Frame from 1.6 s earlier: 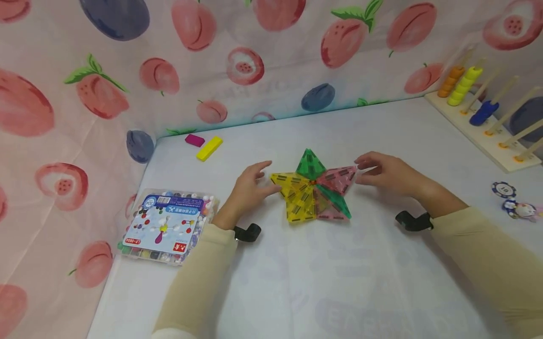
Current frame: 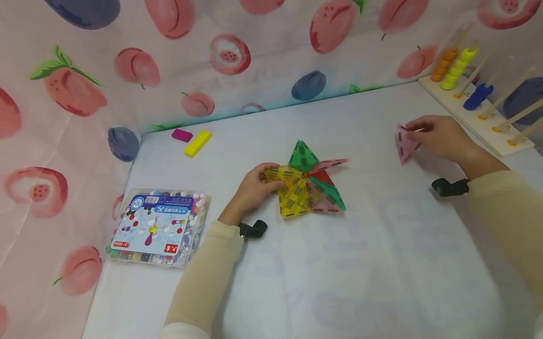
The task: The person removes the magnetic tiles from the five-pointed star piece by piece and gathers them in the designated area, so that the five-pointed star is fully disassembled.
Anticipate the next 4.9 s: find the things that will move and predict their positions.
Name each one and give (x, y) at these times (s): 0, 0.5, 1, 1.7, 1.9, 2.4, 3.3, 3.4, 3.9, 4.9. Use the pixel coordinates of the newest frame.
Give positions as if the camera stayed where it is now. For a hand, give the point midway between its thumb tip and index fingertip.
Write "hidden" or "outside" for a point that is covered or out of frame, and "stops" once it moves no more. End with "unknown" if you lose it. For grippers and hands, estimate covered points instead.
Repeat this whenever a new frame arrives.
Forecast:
pink triangular tile: (406, 144) (415, 132) (420, 129) stops
pink triangular tile: (329, 164) (329, 164) (329, 164) (324, 167) (325, 166) (381, 140) (394, 132) stops
large green triangular tile: (331, 193) (331, 193) (331, 193) (331, 193) (331, 193) (331, 193) (331, 193) (331, 193) (329, 191) (337, 176)
pink triangular tile: (322, 202) (322, 202) (322, 202) (322, 202) (322, 202) (322, 202) (322, 202) (322, 202) (322, 202) (330, 191)
green triangular tile: (299, 156) (299, 156) (299, 156) (299, 156) (299, 156) (299, 156) (299, 156) (299, 156) (299, 156) (288, 160)
right hand: (406, 129) (417, 120) (408, 127) (327, 170) (332, 166) (384, 138) (355, 162) (343, 173) (327, 185) (342, 173)

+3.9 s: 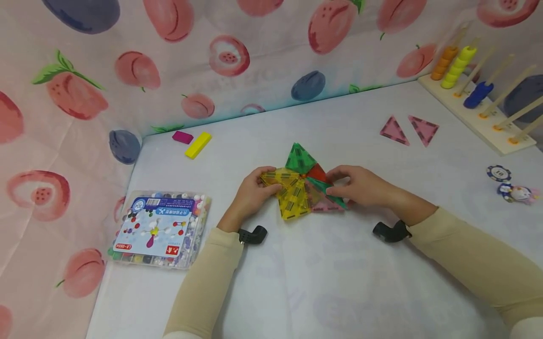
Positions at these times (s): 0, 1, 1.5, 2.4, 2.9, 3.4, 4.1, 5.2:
large green triangular tile: (329, 191) (337, 176) (415, 162) (451, 160) stops
pink triangular tile: (322, 202) (330, 191) (328, 187) (328, 187) (323, 186) (368, 182) (420, 164) (423, 166)
yellow triangular tile: (281, 174) (276, 179) (279, 179) (279, 179) (277, 179) (278, 179) (279, 180) (323, 197)
green triangular tile: (295, 159) (288, 160) (289, 160) (289, 160) (289, 160) (289, 160) (289, 160) (278, 184)
left hand: (280, 177) (278, 182) (279, 182) (279, 182) (279, 182) (279, 182) (279, 182) (284, 209)
right hand: (327, 185) (342, 172) (412, 160) (348, 181) (325, 188) (369, 180) (421, 162) (316, 182)

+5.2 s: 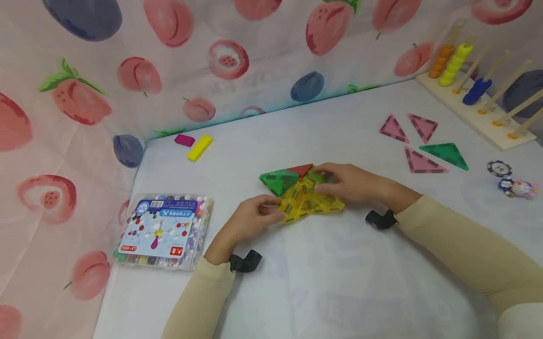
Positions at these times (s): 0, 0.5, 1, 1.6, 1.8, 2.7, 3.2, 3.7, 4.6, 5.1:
yellow triangular tile: (322, 195) (331, 189) (329, 182) (367, 169) (375, 157) (373, 145) stops
yellow triangular tile: (322, 204) (330, 200) (330, 195) (329, 194) (329, 194) (329, 195) (340, 194) (375, 164) stops
left hand: (285, 208) (275, 182) (281, 186) stops
right hand: (316, 181) (327, 180) (326, 175) (366, 168) (374, 156) (337, 191) (344, 189) (379, 163) (373, 149) (376, 156)

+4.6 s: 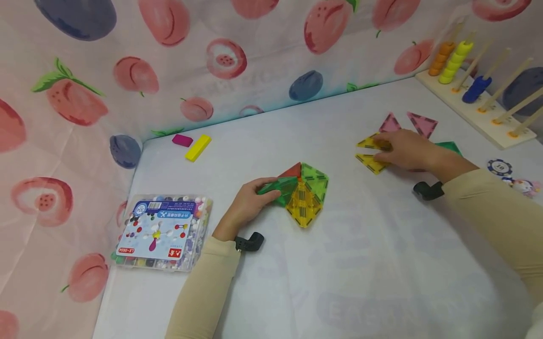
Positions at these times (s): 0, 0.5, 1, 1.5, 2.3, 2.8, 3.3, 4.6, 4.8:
yellow triangular tile: (298, 205) (298, 205) (298, 205) (298, 205) (324, 203) (325, 193) (350, 183) (397, 182) (397, 182)
green triangular tile: (281, 191) (280, 192) (280, 192) (280, 193) (296, 214) (301, 214) stops
right hand: (373, 149) (375, 155) (372, 157) (328, 194) (326, 188) (326, 179) (354, 179) (336, 199) (327, 201)

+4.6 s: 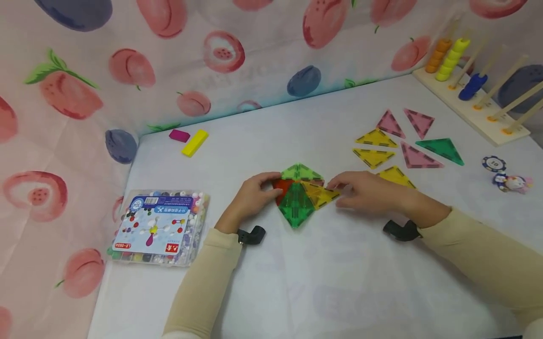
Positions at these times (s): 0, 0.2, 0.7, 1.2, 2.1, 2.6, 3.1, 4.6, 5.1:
yellow triangular tile: (321, 195) (320, 195) (326, 199) (354, 206) (392, 199) hidden hidden (389, 200) (389, 200)
green triangular tile: (296, 206) (296, 206) (296, 206) (296, 206) (296, 206) (303, 211) (310, 201) (315, 185) (339, 150)
green triangular tile: (289, 207) (289, 207) (289, 207) (289, 207) (289, 207) (296, 212) (309, 206) (314, 191) (314, 191)
small pink triangular tile: hidden hidden hidden (321, 193) (321, 193) (318, 194) (304, 174) (298, 171) (298, 171)
right hand: (334, 194) (324, 197) (333, 204) (358, 210) (386, 191) (323, 196) (305, 182) (324, 176) (346, 150)

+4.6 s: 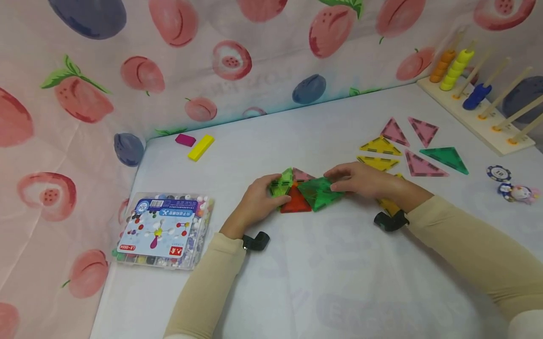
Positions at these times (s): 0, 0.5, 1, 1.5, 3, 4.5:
green triangular tile: (320, 190) (344, 156) (340, 127) stops
green triangular tile: (321, 200) (321, 200) (321, 200) (321, 200) (340, 144) (342, 144)
right hand: (328, 182) (350, 156) (347, 125) (331, 180) (350, 139) (306, 182)

